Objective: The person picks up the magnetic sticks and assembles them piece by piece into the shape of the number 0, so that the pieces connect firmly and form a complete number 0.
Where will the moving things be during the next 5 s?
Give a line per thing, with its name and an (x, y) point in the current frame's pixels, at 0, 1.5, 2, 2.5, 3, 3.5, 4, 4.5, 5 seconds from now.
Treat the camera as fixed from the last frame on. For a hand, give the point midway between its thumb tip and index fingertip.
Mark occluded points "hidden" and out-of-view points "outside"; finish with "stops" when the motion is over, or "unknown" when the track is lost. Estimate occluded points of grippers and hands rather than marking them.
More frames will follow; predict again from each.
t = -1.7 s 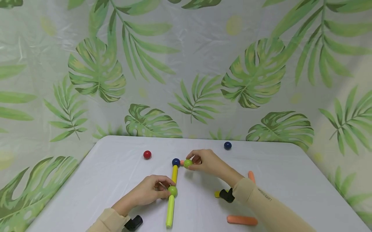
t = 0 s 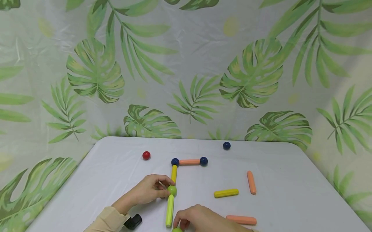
green magnetic ball: (177, 231) (170, 230) stops
yellow magnetic stick: (226, 193) (226, 193) (226, 193) (226, 193) (226, 193) (226, 193) (226, 193) (227, 193) (217, 201)
left hand: (176, 189) (175, 189) (176, 189) (176, 189) (176, 199) (176, 223) (176, 228) stops
right hand: outside (172, 231) (172, 231) (176, 228) (196, 211) (221, 188) (229, 188) (231, 193) (222, 202)

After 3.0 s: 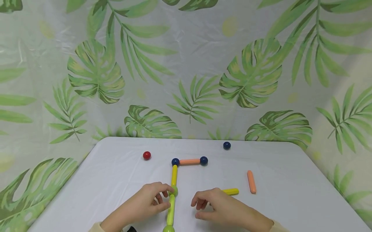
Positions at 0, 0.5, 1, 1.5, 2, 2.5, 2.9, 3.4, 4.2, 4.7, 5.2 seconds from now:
yellow magnetic stick: (230, 191) (230, 191) (230, 191) (226, 192) (216, 200) (203, 220) (197, 228) (193, 229) (190, 229) stops
left hand: (176, 198) (176, 222) (176, 228) stops
right hand: (196, 211) (221, 188) (229, 187) (231, 192) (222, 201) (211, 221) (205, 228) (200, 229) (198, 231) (197, 227) (198, 226)

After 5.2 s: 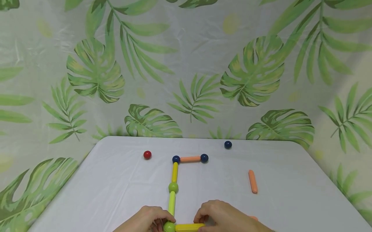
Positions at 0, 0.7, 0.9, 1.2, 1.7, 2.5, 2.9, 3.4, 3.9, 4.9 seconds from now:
red magnetic ball: (148, 155) (148, 155) (148, 155) (148, 155) (148, 155) (148, 155) (147, 155) (150, 157) (155, 154) (189, 164)
right hand: (199, 226) (184, 188) (178, 174) (168, 162) (156, 155) (152, 154) (151, 154) (151, 158) (155, 153) (190, 166)

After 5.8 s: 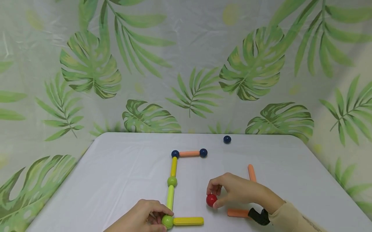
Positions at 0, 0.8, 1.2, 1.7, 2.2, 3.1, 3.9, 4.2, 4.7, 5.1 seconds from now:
red magnetic ball: (212, 200) (213, 219) stops
orange magnetic stick: (239, 213) hidden hidden hidden hidden (242, 213) (234, 203) (227, 196) (217, 193) (213, 193)
left hand: (174, 221) (174, 221) (174, 221) (174, 221) (175, 219) (193, 220) stops
right hand: (213, 200) (214, 219) (213, 219) (210, 219) (219, 213) (237, 214) (229, 197) (224, 188) (216, 185) (213, 186)

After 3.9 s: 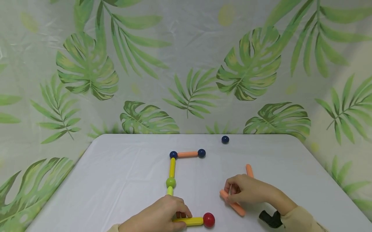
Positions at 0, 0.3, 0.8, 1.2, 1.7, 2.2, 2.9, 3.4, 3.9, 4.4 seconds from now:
orange magnetic stick: (232, 203) (225, 196) (215, 193) (211, 194) (209, 195) stops
left hand: (192, 222) (192, 222) (192, 223) (192, 222) (192, 222) (192, 222) (192, 221) (199, 219) (209, 214) (215, 215)
right hand: (228, 197) (222, 189) (214, 186) (212, 187) (209, 188) (209, 189) (208, 190) (210, 191) (220, 172) (229, 144)

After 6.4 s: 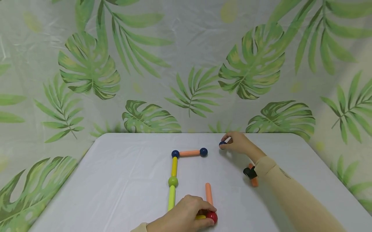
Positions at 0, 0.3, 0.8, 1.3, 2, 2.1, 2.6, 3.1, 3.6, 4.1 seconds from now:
dark blue magnetic ball: (223, 145) (220, 149) (213, 163) (209, 175) (208, 178) stops
left hand: (218, 217) (218, 217) (218, 217) (218, 217) (217, 218) (218, 218) (218, 218) (217, 215) (204, 180) (189, 153)
right hand: (223, 144) (221, 148) (213, 162) (210, 173) (209, 175) (209, 175) (209, 176) (209, 176) (218, 169) (238, 162)

